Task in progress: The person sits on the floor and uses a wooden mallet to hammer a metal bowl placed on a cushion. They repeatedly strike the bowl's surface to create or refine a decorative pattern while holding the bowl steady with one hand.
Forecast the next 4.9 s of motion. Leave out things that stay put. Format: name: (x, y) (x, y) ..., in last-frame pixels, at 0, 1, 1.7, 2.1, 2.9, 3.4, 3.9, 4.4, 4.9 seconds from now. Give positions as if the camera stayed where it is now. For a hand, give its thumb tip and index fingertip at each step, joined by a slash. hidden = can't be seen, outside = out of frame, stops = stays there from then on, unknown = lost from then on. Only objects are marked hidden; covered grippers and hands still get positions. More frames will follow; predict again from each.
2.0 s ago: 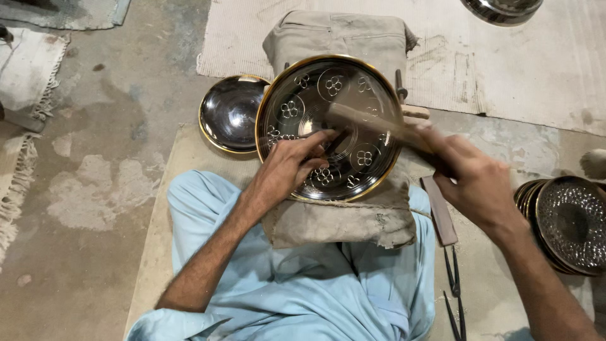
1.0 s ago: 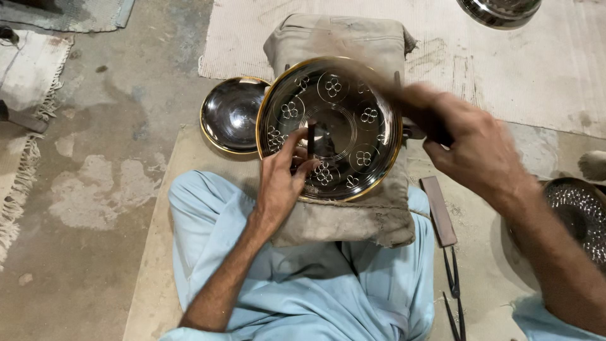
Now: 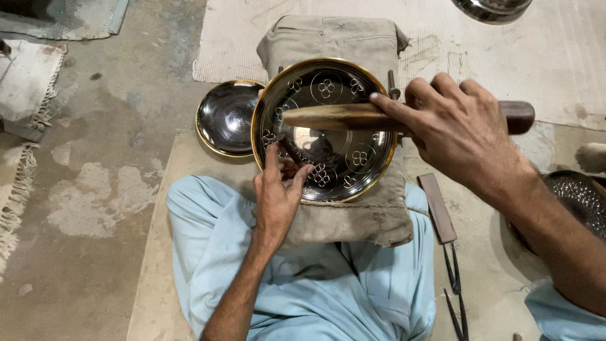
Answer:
long wooden mallet: (402, 117) (392, 97) (415, 140) (424, 179) (425, 213) (426, 158) (417, 134) (416, 142) (428, 209)
small dark metal punch: (291, 152) (309, 144) (323, 149) (333, 157) (339, 171) (311, 145) (307, 148) (312, 146) (345, 174)
left hand: (309, 165)/(285, 139) (317, 165)/(303, 133) (323, 169)/(320, 136) (328, 176)/(343, 146) (321, 184)/(355, 161) (316, 170)/(307, 135) (312, 168)/(303, 133) (318, 166)/(312, 134) (327, 186)/(356, 165)
right hand: (408, 123)/(375, 98) (428, 132)/(416, 80) (433, 155)/(414, 118) (431, 207)/(430, 167) (432, 228)/(434, 200) (437, 180)/(438, 144) (428, 145)/(393, 112) (436, 160)/(405, 124) (413, 235)/(434, 210)

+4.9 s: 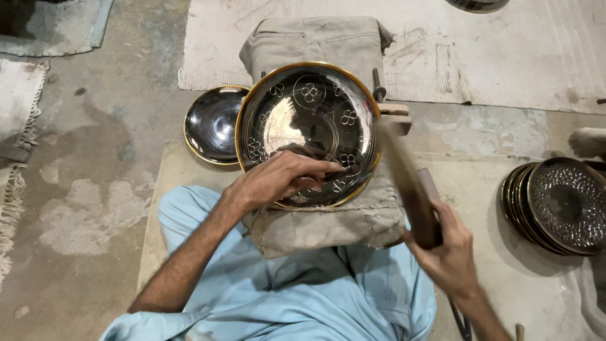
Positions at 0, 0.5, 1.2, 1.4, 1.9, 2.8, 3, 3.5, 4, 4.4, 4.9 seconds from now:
long wooden mallet: (417, 204) (426, 245) (418, 187) (398, 141) (394, 130) (418, 162) (409, 174) (401, 204) (406, 223) (408, 174) (376, 119)
small dark metal punch: (331, 174) (332, 185) (292, 151) (287, 153) (297, 152) (319, 158) (320, 160) (325, 172) (320, 174) (286, 153) (284, 155)
left hand: (314, 188)/(341, 165) (311, 191)/(345, 173) (303, 173)/(288, 140) (303, 175)/(284, 145) (305, 174)/(293, 143) (312, 181)/(318, 146) (310, 182)/(317, 147) (310, 191)/(334, 165) (296, 187)/(329, 163) (296, 174)/(280, 143) (296, 173)/(280, 146)
right hand: (404, 231)/(423, 205) (399, 252)/(423, 233) (417, 212)/(428, 175) (420, 167)/(417, 123) (407, 136)/(380, 108) (413, 192)/(423, 146) (411, 208)/(420, 162) (415, 236)/(420, 202) (415, 259)/(422, 224) (413, 208)/(421, 164) (396, 130)/(366, 106)

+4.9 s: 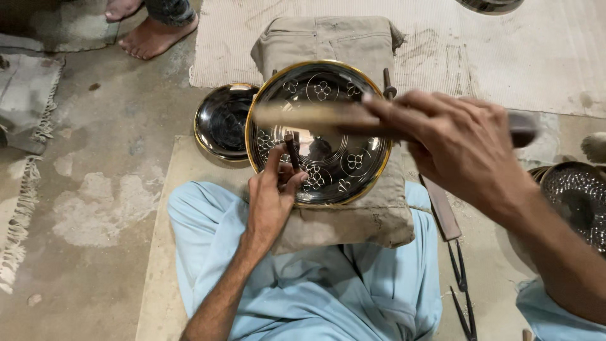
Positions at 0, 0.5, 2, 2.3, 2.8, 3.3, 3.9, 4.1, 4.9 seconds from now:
long wooden mallet: (388, 122) (382, 118) (413, 221) (424, 207) (413, 167) (386, 118) (409, 135) (412, 125) (429, 162)
small dark metal punch: (294, 155) (289, 155) (337, 183) (338, 177) (301, 153) (301, 154) (316, 155) (316, 157) (330, 166)
left hand: (305, 174)/(289, 146) (304, 175)/(284, 147) (312, 187)/(349, 173) (311, 193)/(342, 165) (310, 176)/(295, 143) (311, 176)/(299, 148) (315, 180)/(311, 146) (316, 180)/(315, 149) (321, 188)/(327, 156)
right hand: (407, 133)/(378, 109) (393, 120)/(362, 97) (421, 250)/(425, 220) (432, 232)/(436, 205) (419, 195)/(420, 153) (416, 127)/(378, 101) (424, 168)/(407, 123) (421, 158)/(422, 116) (429, 195)/(438, 146)

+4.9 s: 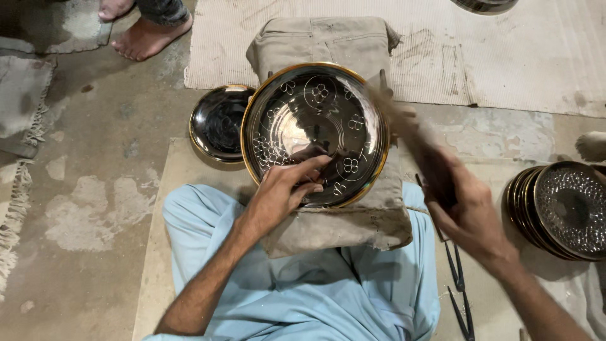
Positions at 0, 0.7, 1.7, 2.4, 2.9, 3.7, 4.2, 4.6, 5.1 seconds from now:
long wooden mallet: (428, 161) (420, 202) (345, 110) (375, 137) (418, 178) (419, 191) (414, 175) (403, 137) (360, 103)
small dark metal punch: (329, 167) (314, 167) (278, 168) (293, 161) (335, 173) (330, 175) (318, 165) (296, 158) (294, 159)
left hand: (320, 188)/(326, 156) (310, 183)/(314, 149) (298, 179)/(270, 150) (311, 172)/(292, 141) (324, 190)/(344, 160) (319, 191)/(342, 165) (319, 183)/(324, 151) (310, 178)/(290, 145) (311, 177)/(292, 156)
right hand: (428, 194)/(437, 145) (433, 227)/(430, 187) (373, 131)/(341, 88) (396, 146)/(362, 115) (432, 207)/(433, 166) (429, 209)/(427, 181) (435, 197)/(421, 159) (431, 159)/(409, 119) (392, 118)/(366, 81)

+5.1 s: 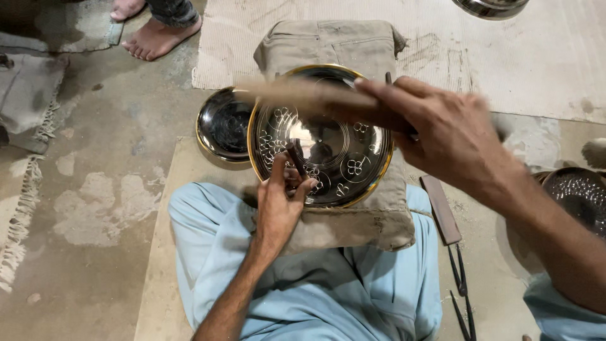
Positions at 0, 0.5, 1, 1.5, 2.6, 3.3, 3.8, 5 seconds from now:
long wooden mallet: (365, 107) (389, 116) (419, 136) (439, 163) (412, 254) (430, 217) (417, 215) (413, 135)
small dark metal punch: (297, 162) (310, 159) (322, 162) (333, 169) (341, 200) (343, 182) (338, 180) (321, 161)
left hand: (314, 180)/(296, 159) (319, 182)/(308, 152) (322, 187)/(319, 154) (327, 191)/(332, 157) (322, 201)/(347, 187) (329, 196)/(356, 174) (316, 196)/(349, 170) (321, 185)/(318, 152)
right hand: (396, 123)/(371, 86) (409, 139)/(389, 93) (423, 168)/(422, 120) (431, 198)/(447, 155) (395, 281)/(416, 251) (422, 254)/(445, 212) (428, 245)/(432, 213) (429, 171)/(416, 139)

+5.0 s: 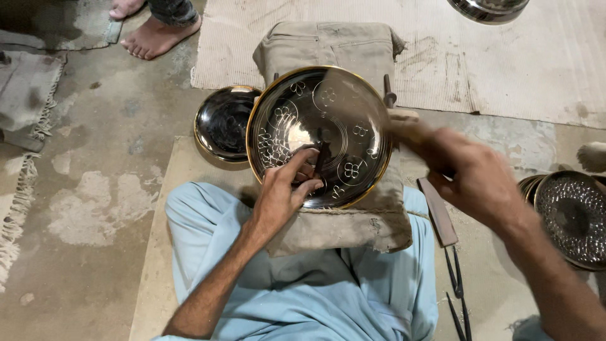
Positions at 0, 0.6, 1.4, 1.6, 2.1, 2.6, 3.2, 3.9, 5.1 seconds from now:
long wooden mallet: (412, 135) (368, 111) (375, 105) (385, 121) (402, 122) (418, 159) (412, 208) (409, 235) (412, 232)
small dark metal punch: (320, 161) (299, 161) (305, 159) (308, 157) (319, 160) (334, 170) (339, 179) (338, 192) (338, 183)
left hand: (320, 185)/(317, 152) (315, 179)/(297, 156) (317, 180)/(299, 152) (317, 179)/(305, 151) (322, 184)/(314, 149) (328, 188)/(336, 157) (330, 196)/(347, 168) (325, 203)/(352, 180) (324, 195)/(349, 174)
right hand: (427, 172)/(415, 140) (392, 131)/(372, 89) (398, 129)/(378, 84) (416, 137)/(382, 99) (415, 161)/(410, 110) (424, 197)/(429, 143) (416, 244)/(422, 196) (415, 272)/(425, 224) (418, 267)/(426, 228)

